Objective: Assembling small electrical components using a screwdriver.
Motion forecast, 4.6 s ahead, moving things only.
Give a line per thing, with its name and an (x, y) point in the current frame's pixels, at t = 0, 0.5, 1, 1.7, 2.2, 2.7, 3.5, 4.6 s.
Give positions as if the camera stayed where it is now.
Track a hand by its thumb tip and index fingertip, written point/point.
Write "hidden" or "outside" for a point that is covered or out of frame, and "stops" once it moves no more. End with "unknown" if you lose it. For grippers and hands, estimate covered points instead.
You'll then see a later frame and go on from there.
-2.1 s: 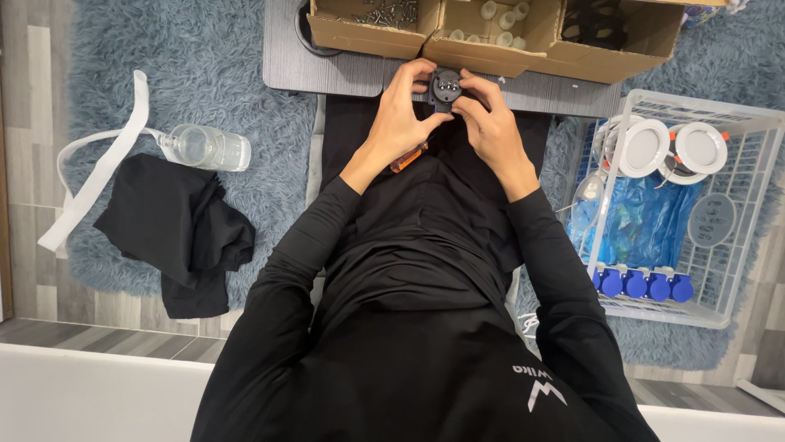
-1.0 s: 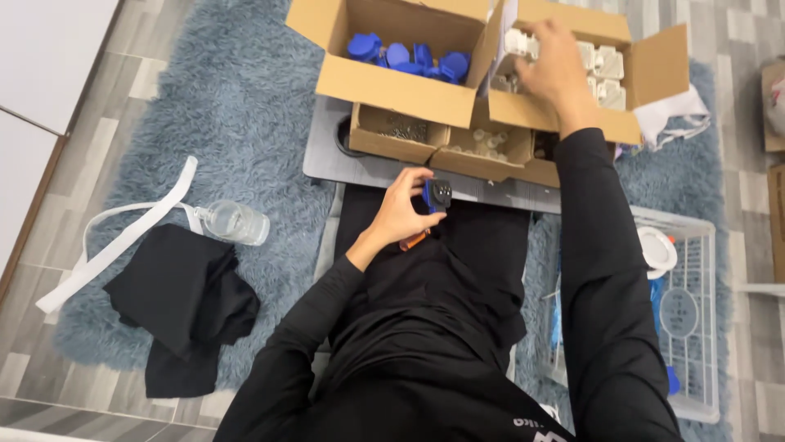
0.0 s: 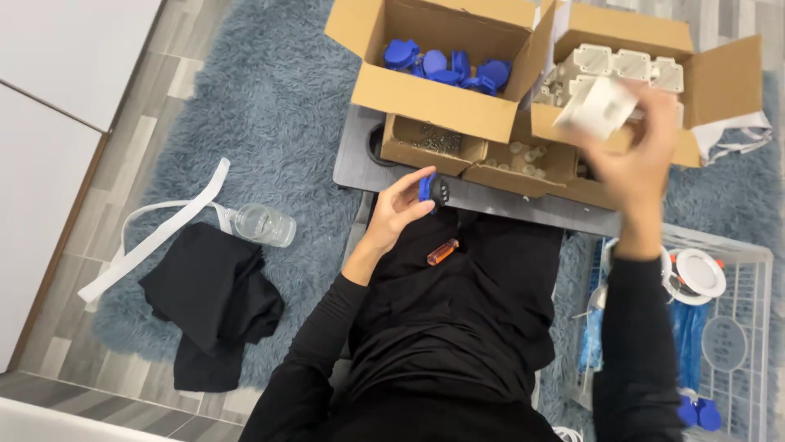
blue socket cover with black insert: (433, 190) (468, 219) (469, 226) (471, 224) (441, 233) (446, 236) (446, 238) (427, 213)
white socket housing: (597, 108) (497, 226) (496, 231) (496, 226) (465, 232) (466, 232) (466, 236) (449, 211)
left hand: (431, 211)/(434, 172) (476, 241)/(472, 197) (479, 254)/(472, 204) (482, 254)/(472, 203) (444, 223)/(459, 203) (456, 229)/(458, 213) (465, 238)/(459, 216) (447, 208)/(440, 189)
right hand: (574, 127)/(619, 85) (484, 240)/(504, 213) (482, 239)/(496, 218) (482, 236)/(487, 215) (446, 255)/(456, 213) (489, 151)/(487, 157) (485, 132)/(498, 147) (471, 221)/(477, 203)

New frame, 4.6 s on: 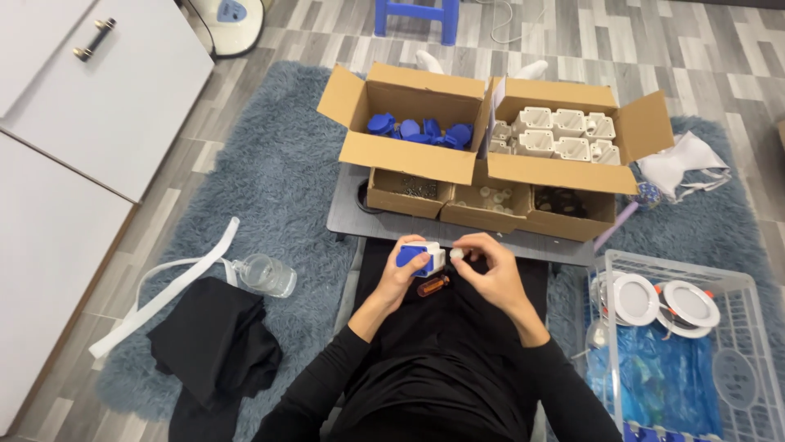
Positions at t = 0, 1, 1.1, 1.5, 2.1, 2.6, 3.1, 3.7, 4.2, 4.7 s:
blue socket cover with black insert: (413, 259) (421, 263) (424, 264) (435, 271) (458, 303) (424, 246) (439, 241) (441, 237) (443, 234) (449, 235)
white socket housing: (433, 257) (435, 254) (436, 254) (437, 254) (460, 283) (439, 249) (432, 251) (434, 248) (436, 247) (441, 250)
orange-handled screwdriver: (433, 285) (433, 285) (433, 285) (433, 285) (433, 285) (433, 285) (435, 297) (450, 287) (498, 271) (470, 195)
left hand: (430, 253)/(425, 239) (439, 259)/(428, 242) (440, 261)/(430, 243) (461, 283)/(441, 246) (475, 312)/(464, 264) (448, 256)/(434, 228) (452, 259)/(438, 227) (453, 258)/(435, 224) (452, 260)/(443, 218) (463, 264)/(446, 216)
right hand: (452, 262)/(456, 246) (449, 270)/(448, 260) (449, 272)/(448, 261) (459, 274)/(460, 266) (474, 266)/(458, 265) (446, 292)/(442, 281) (456, 297)/(441, 281) (453, 296)/(447, 279) (495, 278)/(496, 262) (462, 198)/(483, 185)

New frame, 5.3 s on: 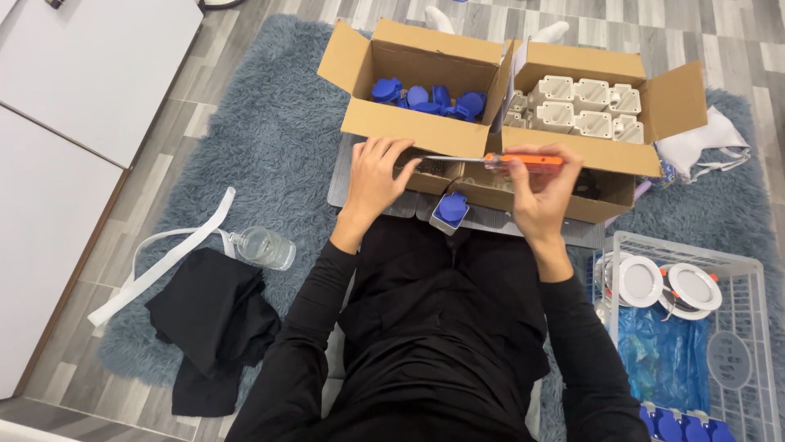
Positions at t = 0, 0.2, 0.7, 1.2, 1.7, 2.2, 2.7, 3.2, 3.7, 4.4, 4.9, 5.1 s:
orange-handled screwdriver: (509, 161) (519, 161) (529, 160) (554, 156) (547, 152) (514, 148) (496, 142) (492, 148) (490, 147) (487, 149) (488, 146) (485, 152)
small metal screw: hidden hidden (422, 153) (429, 168) (469, 206) (466, 210) hidden hidden hidden hidden hidden hidden
left hand: (419, 161)/(414, 143) (418, 161)/(418, 150) (416, 156)/(422, 151) (425, 172)/(432, 168) (457, 234)/(460, 199) (460, 230)/(455, 204) stops
right hand: (512, 158)/(540, 149) (527, 155)/(553, 149) (539, 154)/(567, 149) (553, 157)/(600, 125) (539, 148)/(574, 111) (507, 156)/(521, 107) (477, 148)/(498, 100) (494, 166)/(484, 104) (488, 150)/(483, 102) (486, 154)/(477, 102) (463, 144)/(483, 105) (485, 156)/(471, 106)

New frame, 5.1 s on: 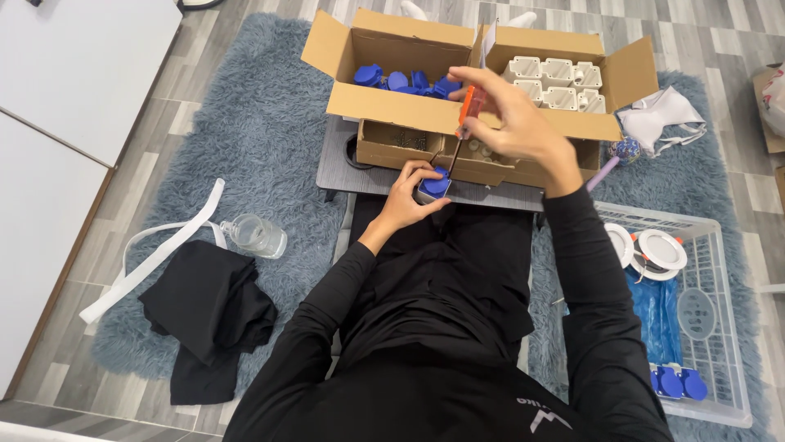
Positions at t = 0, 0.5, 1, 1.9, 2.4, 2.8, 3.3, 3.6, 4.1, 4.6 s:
orange-handled screwdriver: (467, 115) (470, 114) (470, 113) (470, 119) (472, 113) (482, 114) (461, 124) (454, 128) (476, 124) (509, 117)
left hand: (447, 202)/(439, 179) (449, 202)/(440, 179) (448, 203)/(439, 179) (447, 202)/(439, 179) (449, 205)/(438, 180) (450, 203)/(439, 179) (445, 206)/(441, 177) (449, 206)/(432, 178) (439, 169)/(423, 148) (411, 135)/(413, 125)
right hand: (468, 122)/(453, 73) (447, 110)/(463, 74) (459, 119)/(459, 75) (454, 119)/(455, 85) (463, 133)/(465, 88) (469, 115)/(484, 78) (454, 121)/(473, 99) (445, 129)/(463, 109) (466, 124)/(491, 105) (513, 109)/(540, 96)

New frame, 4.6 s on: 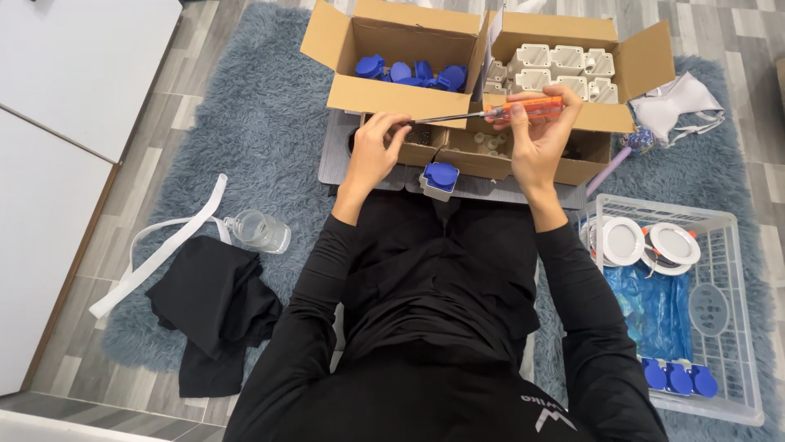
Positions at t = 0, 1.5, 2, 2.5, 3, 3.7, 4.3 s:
orange-handled screwdriver: (512, 110) (518, 112) (521, 108) (514, 112) (522, 98) (519, 109) (515, 124)
small metal screw: hidden (409, 121) (403, 110) (399, 119) (434, 144) (403, 130) (394, 130)
left hand: (410, 129)/(412, 118) (403, 124)/(408, 116) (393, 120)/(388, 115) (392, 122)/(386, 117) (419, 148)/(418, 144) (393, 135)/(393, 131) (381, 133)/(391, 123)
right hand: (516, 102)/(545, 88) (526, 103)/(556, 88) (530, 104)/(562, 90) (519, 111)/(553, 93) (517, 99)/(563, 63) (519, 115)/(565, 88) (514, 125)/(555, 113)

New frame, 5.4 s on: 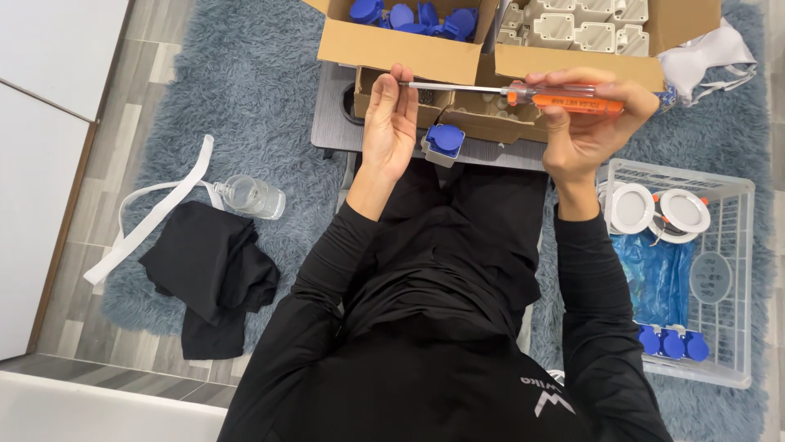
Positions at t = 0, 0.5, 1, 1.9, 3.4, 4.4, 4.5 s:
orange-handled screwdriver: (546, 98) (554, 82) (525, 78) (504, 58) stops
small metal screw: (402, 83) (417, 98) (467, 135) (468, 135) hidden hidden hidden
left hand: (386, 85)/(388, 76) (401, 98)/(403, 97) (461, 160)/(450, 138) stops
right hand: (544, 102)/(600, 93) (549, 75)/(603, 51) (538, 49)/(544, 46) (494, 58)/outside (494, 71)/outside (472, 59)/(500, 1) (464, 69)/(499, 0)

